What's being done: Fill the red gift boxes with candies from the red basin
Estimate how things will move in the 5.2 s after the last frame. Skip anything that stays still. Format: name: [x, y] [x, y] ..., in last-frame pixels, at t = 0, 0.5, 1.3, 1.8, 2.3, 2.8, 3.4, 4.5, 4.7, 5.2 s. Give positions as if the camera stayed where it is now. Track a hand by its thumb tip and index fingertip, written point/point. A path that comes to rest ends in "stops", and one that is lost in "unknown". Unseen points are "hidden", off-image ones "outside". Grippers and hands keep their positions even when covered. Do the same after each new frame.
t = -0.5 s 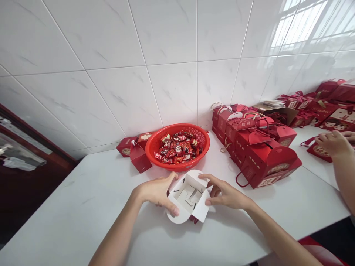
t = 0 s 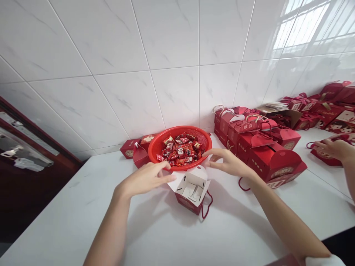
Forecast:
handful of red wrapped candies: hidden hidden hidden hidden hidden [192, 141] [191, 139] [194, 136] stops
left hand: [177, 177]/[170, 175] [184, 171]/[190, 161] [179, 150]/[183, 148] [189, 167]/[192, 156] [183, 152]/[183, 149] [186, 147]/[186, 140] [188, 138]/[184, 139] [182, 164]/[181, 157] [183, 163]/[182, 160] [188, 163]/[190, 154]
right hand: [204, 163]/[200, 158] [190, 158]/[185, 149] [194, 146]/[191, 146] [192, 148]/[189, 145] [192, 148]/[188, 145] [189, 141]/[193, 139] [189, 133]/[191, 138] [193, 138]/[193, 133] [193, 133]/[194, 133] [193, 130]/[195, 132]

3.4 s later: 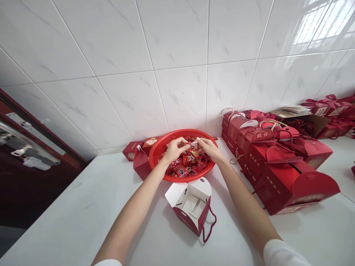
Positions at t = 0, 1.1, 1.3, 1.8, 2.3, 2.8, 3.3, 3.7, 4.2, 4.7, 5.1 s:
handful of red wrapped candies: [195, 146] [198, 143] [201, 142] stops
left hand: [192, 145]/[187, 146] [185, 172]/[185, 163] [186, 170]/[185, 167] [191, 171]/[194, 160] [192, 169]/[193, 168] [190, 152]/[189, 152] [179, 152]/[183, 152] [182, 162]/[183, 160] [190, 158]/[189, 150] [187, 160]/[188, 153] [184, 151]/[185, 152]
right hand: [193, 139]/[195, 145] [197, 145]/[198, 139] [198, 140]/[199, 139] [198, 136]/[200, 138] [200, 139]/[202, 139] stops

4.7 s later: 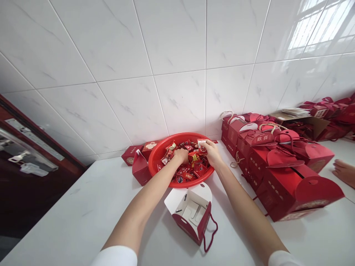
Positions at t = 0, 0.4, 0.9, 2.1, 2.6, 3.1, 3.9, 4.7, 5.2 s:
left hand: [187, 164]/[188, 157] [184, 155]/[185, 156] [184, 150]/[184, 146] [187, 163]/[194, 161] [189, 167]/[189, 168] [192, 157]/[196, 157] [185, 163]/[194, 153] [190, 155]/[192, 155] [191, 167]/[189, 156]

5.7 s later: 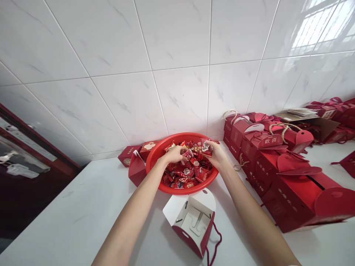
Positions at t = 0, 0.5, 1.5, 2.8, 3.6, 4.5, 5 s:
red gift box with cord handle and gold emblem: [192, 225] [192, 225] [192, 225] [196, 226] [196, 230] [196, 228] [201, 233]
handful of red wrapped candies: [206, 149] [201, 150] [215, 168] [199, 189] [196, 186] [195, 242] [195, 242]
red and white wrapped candy: [186, 153] [184, 145] [191, 188] [194, 241] [194, 241] [194, 241] hidden
left hand: [187, 160]/[188, 155] [190, 151]/[184, 139] [184, 187]/[178, 192] [183, 217]/[178, 218] [178, 257]/[180, 217] [179, 262]/[179, 220] outside/[189, 233]
right hand: [203, 142]/[203, 141] [197, 143]/[196, 143] [202, 191]/[206, 167] [194, 201]/[188, 199] [183, 195]/[191, 192] [205, 204]/[208, 196] [211, 226]/[216, 206]

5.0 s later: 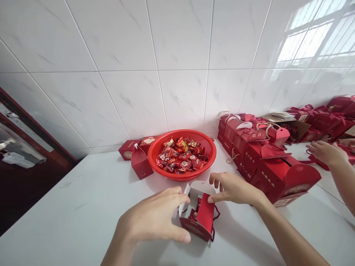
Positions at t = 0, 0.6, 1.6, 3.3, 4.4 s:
red gift box with cord handle and gold emblem: [197, 214] [213, 216] [214, 217] outside [345, 194]
left hand: [188, 244]/[189, 207] [204, 231]/[215, 210] [206, 223]/[205, 205] [196, 174]/[195, 169] [198, 180]/[198, 176]
right hand: [208, 202]/[212, 188] [207, 200]/[205, 196] [229, 219]/[231, 211] outside [309, 173]/[315, 164]

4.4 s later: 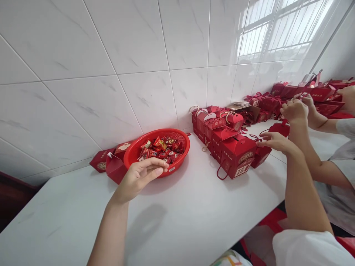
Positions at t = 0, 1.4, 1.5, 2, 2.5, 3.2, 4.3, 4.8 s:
red gift box with cord handle and gold emblem: [261, 153] [269, 137] stops
red floral gift box with white rim: [115, 169] [115, 169] [115, 169] [115, 169] [115, 169] [107, 170] [173, 182] [168, 182]
right hand: [256, 145]/[259, 138] [271, 148]/[269, 146] [269, 151]/[266, 147] [260, 155]/[259, 149] [239, 168]/[237, 167] [203, 172]/[202, 172] [171, 164]/[185, 170] [168, 147]/[175, 153]

